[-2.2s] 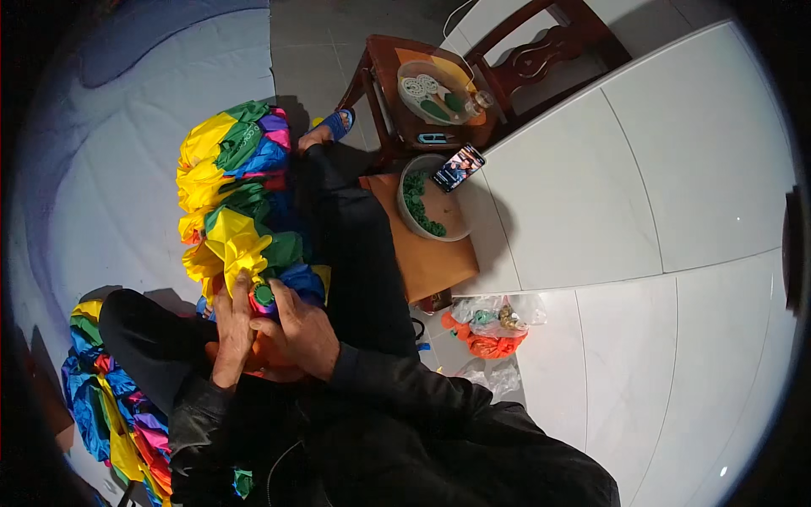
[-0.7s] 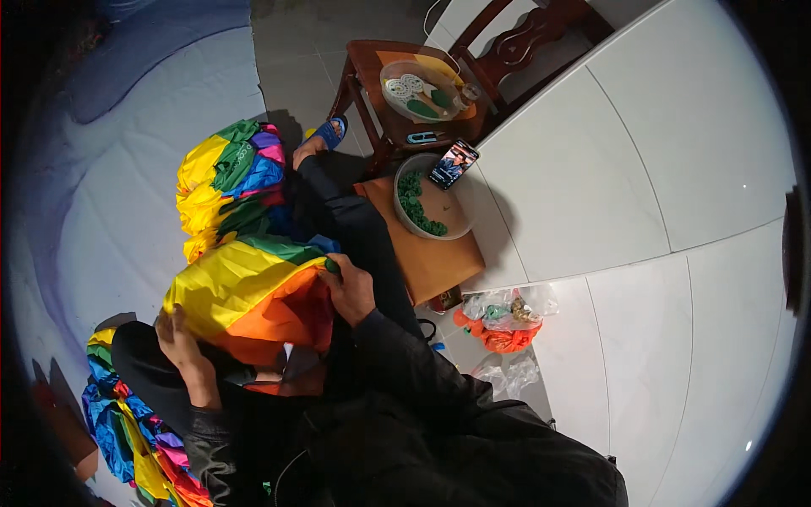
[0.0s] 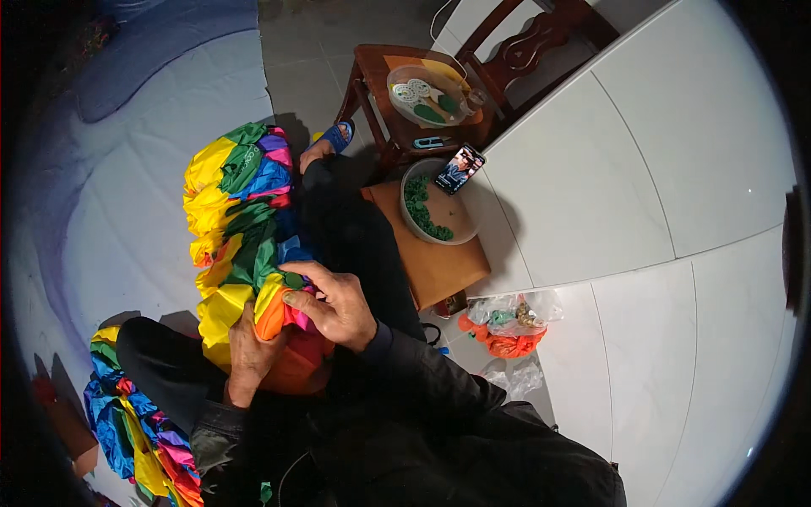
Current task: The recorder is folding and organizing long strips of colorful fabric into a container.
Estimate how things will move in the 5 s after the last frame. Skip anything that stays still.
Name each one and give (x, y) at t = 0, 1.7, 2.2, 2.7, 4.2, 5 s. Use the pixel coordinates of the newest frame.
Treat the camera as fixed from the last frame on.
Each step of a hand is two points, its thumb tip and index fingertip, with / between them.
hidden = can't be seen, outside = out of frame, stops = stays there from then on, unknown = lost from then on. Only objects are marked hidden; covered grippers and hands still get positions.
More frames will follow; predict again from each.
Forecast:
rainbow umbrella canopy fabric: (266, 317) (233, 456) (155, 482) (142, 458) (134, 460) (134, 460)
left hand: (288, 330)/(261, 298) (230, 425)/(217, 424) (228, 486)/(219, 475) (140, 419)/(136, 407) (205, 310)/(204, 322) (208, 317)/(205, 321)
right hand: (292, 297)/(287, 267) (358, 259)/(354, 255) (346, 274)/(340, 273) (338, 270)/(336, 266) (322, 289)/(324, 283) (320, 226)/(309, 228)

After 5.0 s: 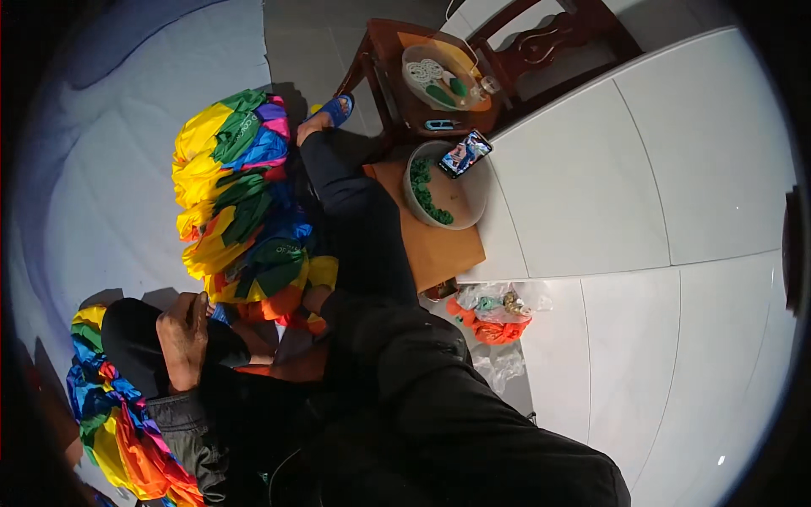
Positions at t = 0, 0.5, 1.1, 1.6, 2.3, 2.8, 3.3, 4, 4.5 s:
rainbow umbrella canopy fabric: (272, 281) (250, 303) (270, 278) (274, 249) (262, 260) (292, 270) (287, 259) (289, 237) (289, 237)
left hand: (201, 298)/(198, 302) (187, 315)/(184, 318) (256, 319)/(252, 319) (280, 344)/(279, 326) (252, 290)/(226, 271) (295, 304)/(289, 293) (249, 253)/(261, 246) (279, 293)/(281, 271) (308, 313)/(278, 287)
right hand: (315, 200)/(303, 202) (274, 338)/(272, 330) (263, 267)/(265, 263) (258, 145)/(257, 147) (243, 231)/(249, 219) (328, 312)/(326, 301) (349, 235)/(344, 226) (290, 268)/(285, 256) (290, 264)/(286, 251)

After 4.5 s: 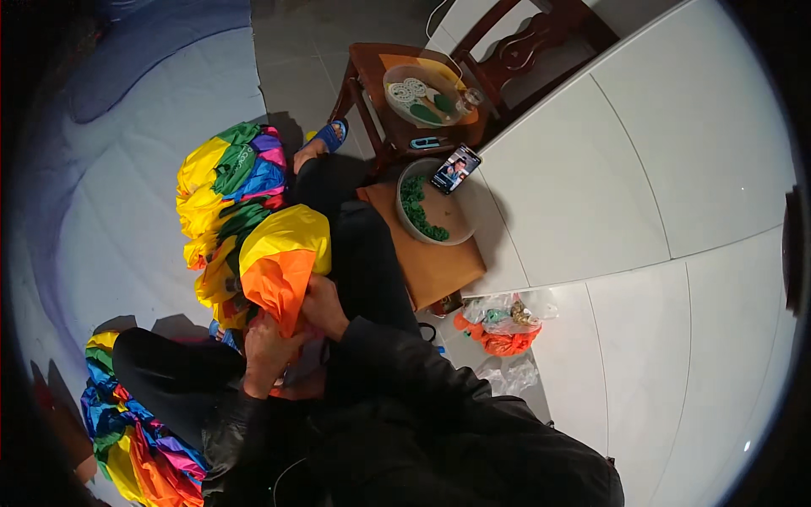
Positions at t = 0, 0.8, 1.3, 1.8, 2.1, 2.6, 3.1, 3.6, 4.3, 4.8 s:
rainbow umbrella canopy fabric: (286, 264) (262, 268) (260, 272) (254, 273) (247, 279) (251, 277) stops
left hand: (308, 335)/(279, 311) (262, 306)/(254, 292) (253, 303)/(243, 287) (243, 293)/(246, 284) (226, 287)/(238, 280) (236, 290)/(231, 283) (237, 293)/(243, 284) (267, 305)/(260, 289) stops
right hand: (288, 289)/(284, 277) (305, 274)/(298, 267) (304, 283)/(298, 269) (307, 282)/(306, 278) (303, 281)/(304, 279) (306, 279)/(305, 275) (297, 289)/(299, 288) (281, 326)/(276, 320) (285, 297)/(282, 283) (288, 294)/(289, 290)

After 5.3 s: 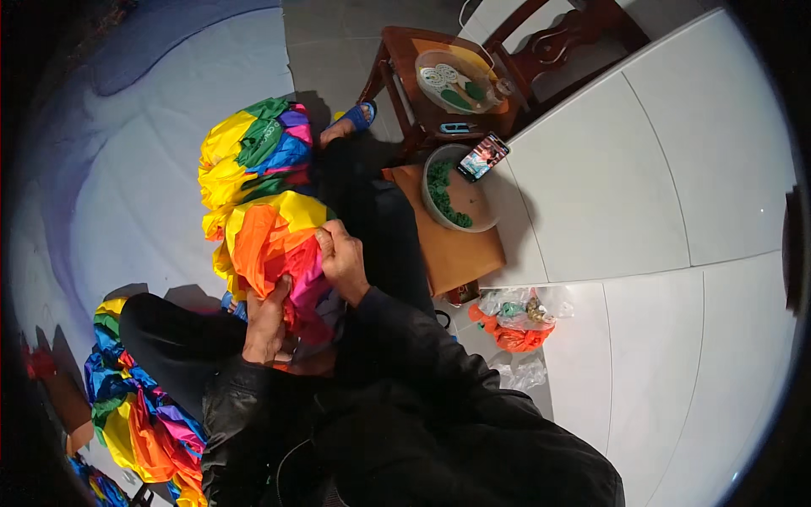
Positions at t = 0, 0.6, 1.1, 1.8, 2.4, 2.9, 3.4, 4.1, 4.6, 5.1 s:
left hand: (289, 277)/(278, 256) (305, 277)/(298, 254) (273, 267)/(281, 252) (281, 265)/(286, 254) (300, 279)/(289, 258) (298, 278)/(291, 261) (305, 287)/(294, 266) (295, 285)/(286, 262) (299, 285)/(291, 260) (293, 283)/(287, 262)
right hand: (325, 230)/(326, 230) (322, 233)/(319, 233) (335, 234)/(328, 233) (296, 267)/(305, 260) (296, 264)/(306, 260) (302, 266)/(311, 264) (300, 264)/(307, 260) (312, 253)/(316, 264) (308, 253)/(313, 263) (297, 262)/(303, 264)

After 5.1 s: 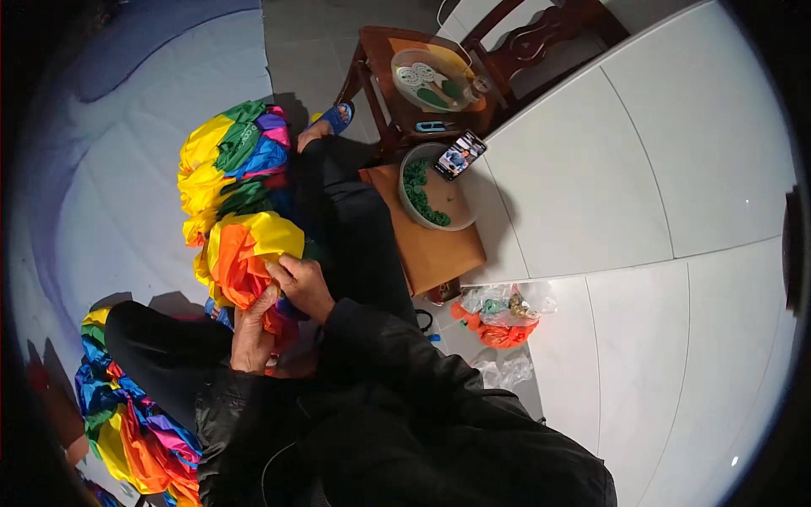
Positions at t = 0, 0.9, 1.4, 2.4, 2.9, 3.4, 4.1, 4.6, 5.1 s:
small green fabric ring: hidden hidden hidden hidden (344, 207) (287, 272) (280, 278) (278, 283) (275, 289)
left hand: (267, 290)/(262, 268) (260, 287)/(257, 272) (257, 288)/(257, 276) (263, 290)/(259, 279) (257, 284)/(256, 271) (249, 283)/(254, 271) (253, 283)/(256, 274) stops
right hand: (271, 268)/(277, 270) (414, 189)/(413, 187) (411, 191)/(409, 187) (422, 186)/(425, 183) (351, 212)/(348, 201) (283, 270)/(279, 268) (282, 279)/(282, 275) (282, 284)/(282, 279) (276, 290)/(276, 286)

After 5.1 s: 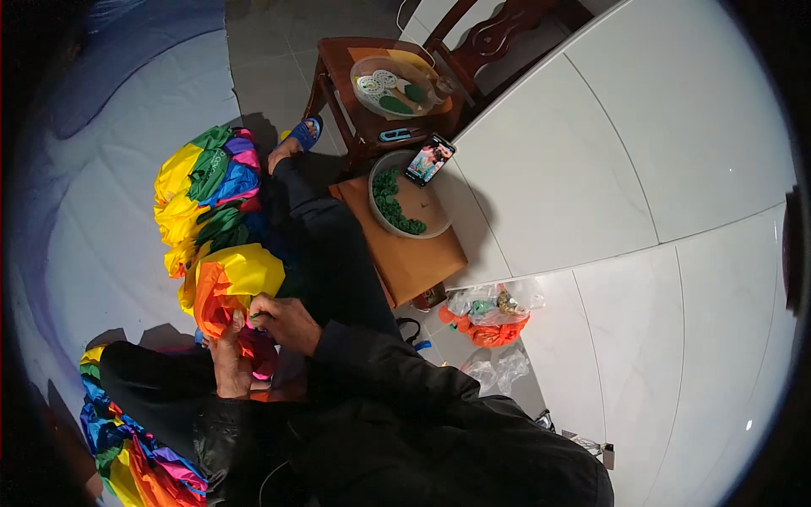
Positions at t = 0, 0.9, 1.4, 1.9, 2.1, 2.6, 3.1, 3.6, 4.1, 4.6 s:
rainbow umbrella canopy fabric: (238, 294) (240, 294) (243, 294) (244, 296) stops
left hand: (238, 314)/(228, 298) (242, 318)/(237, 303) (249, 321)/(239, 304) (252, 323)/(236, 304) (254, 321)/(238, 303) (260, 328)/(245, 305) (259, 328)/(244, 306) (253, 321)/(243, 309) stops
right hand: (257, 317)/(256, 314) (259, 324)/(260, 315) (261, 319)/(267, 310) (260, 322)/(268, 308) (258, 321)/(262, 300) (261, 326)/(261, 313) (263, 325)/(268, 327) (259, 327)/(261, 320) (255, 325)/(261, 319) (255, 316)/(266, 309)

